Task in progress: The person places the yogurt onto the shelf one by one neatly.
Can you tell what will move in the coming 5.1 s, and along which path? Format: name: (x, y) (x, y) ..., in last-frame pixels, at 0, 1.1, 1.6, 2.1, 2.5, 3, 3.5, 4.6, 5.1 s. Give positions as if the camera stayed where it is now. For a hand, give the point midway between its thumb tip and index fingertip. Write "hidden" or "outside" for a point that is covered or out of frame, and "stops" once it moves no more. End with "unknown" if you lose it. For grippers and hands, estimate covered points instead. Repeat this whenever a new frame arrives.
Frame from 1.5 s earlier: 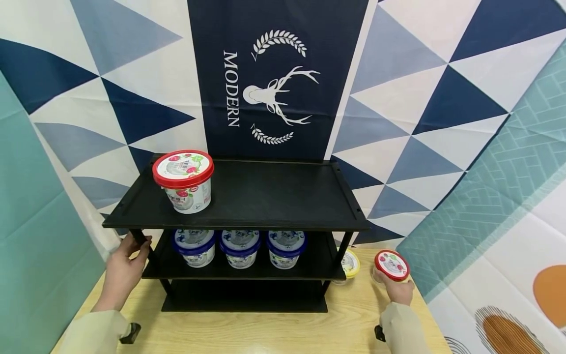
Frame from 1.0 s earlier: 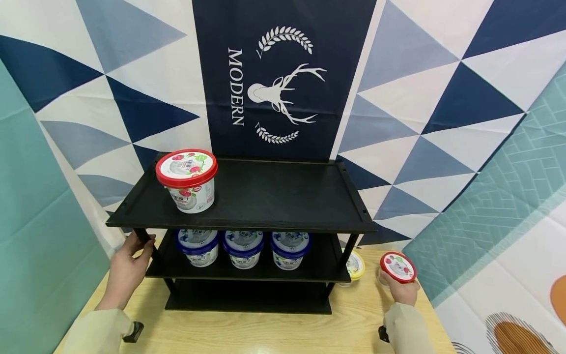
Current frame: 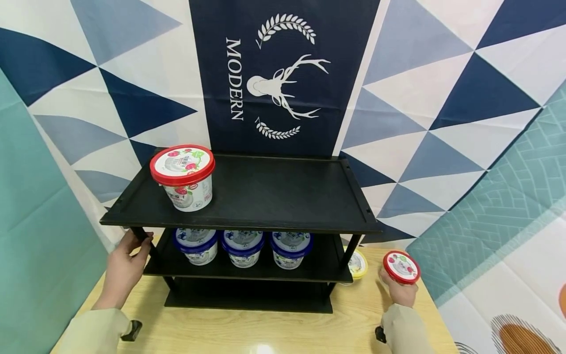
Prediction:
red-lidded yogurt tub: (400, 269) (399, 268) (398, 271) (395, 276) (402, 277) (420, 267) (424, 261) (438, 245) (433, 233)
right hand: (407, 277) (407, 274) (406, 279) (405, 282) (411, 280) (429, 267) (434, 261) (452, 245) (449, 235)

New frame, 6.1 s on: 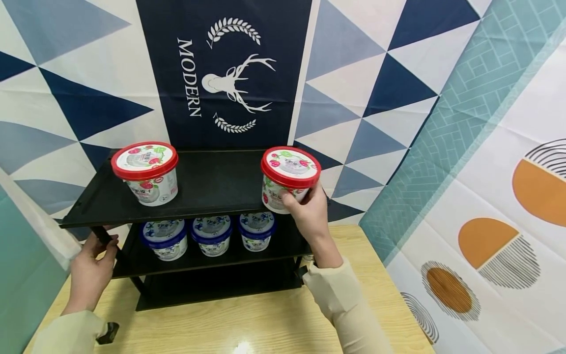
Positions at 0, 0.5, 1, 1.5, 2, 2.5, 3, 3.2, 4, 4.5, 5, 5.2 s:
red-lidded yogurt tub: (288, 179) (264, 175) (244, 170) (226, 168) (218, 167) (211, 168) stops
right hand: (299, 179) (275, 173) (257, 166) (241, 164) (231, 163) (224, 163) (217, 166) (221, 167) (232, 167) (263, 161) (314, 155) (331, 159)

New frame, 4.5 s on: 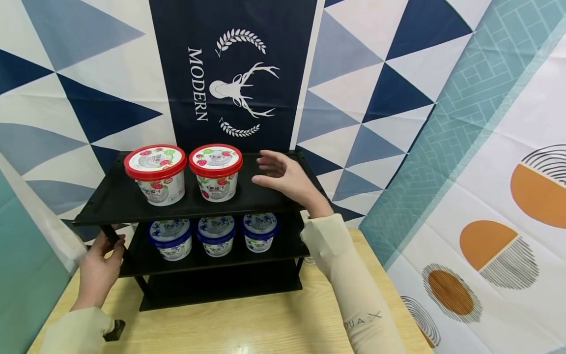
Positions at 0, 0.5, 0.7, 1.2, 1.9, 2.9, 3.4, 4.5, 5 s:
right hand: (267, 164) (316, 158) (333, 162) (359, 189) (358, 241) (340, 254) (331, 252) (325, 254) (319, 250)

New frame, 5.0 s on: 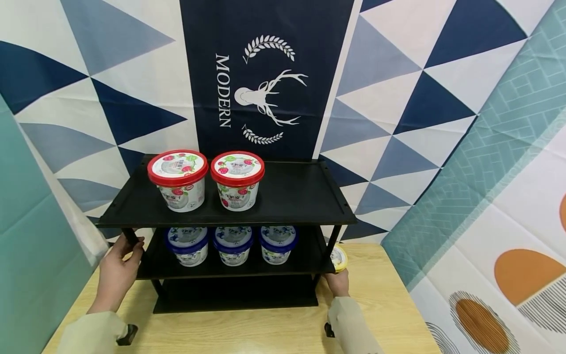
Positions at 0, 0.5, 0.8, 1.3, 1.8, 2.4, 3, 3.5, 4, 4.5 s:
yellow-lidded yogurt tub: (338, 260) (337, 260) (337, 260) (337, 261) (340, 268) (348, 267) (359, 267) (362, 266) (372, 266) (381, 268)
right hand: (336, 265) (338, 262) (338, 262) (341, 264) (349, 272) (360, 272) (368, 268) (370, 269) (380, 267) (390, 270)

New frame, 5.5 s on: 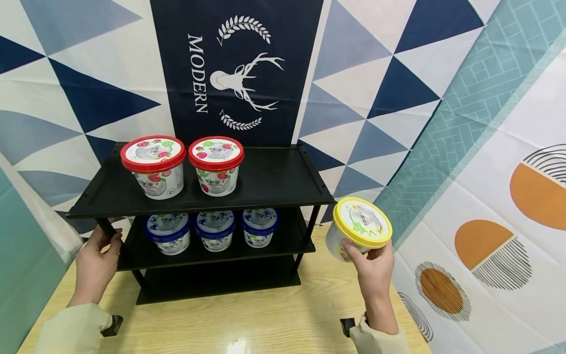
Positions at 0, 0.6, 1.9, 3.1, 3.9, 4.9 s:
yellow-lidded yogurt tub: (358, 229) (348, 215) (321, 180) (301, 172) (283, 168) (274, 167)
right hand: (366, 231) (357, 215) (329, 178) (309, 169) (293, 164) (285, 163)

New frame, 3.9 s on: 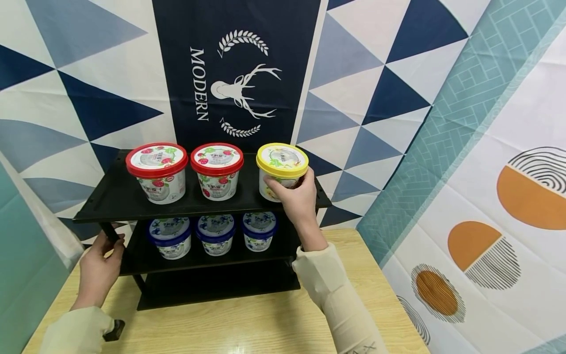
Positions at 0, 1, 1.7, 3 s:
left hand: (128, 233) (129, 233) (128, 233) (128, 253)
right hand: (291, 168) (283, 167) (281, 168) (303, 180)

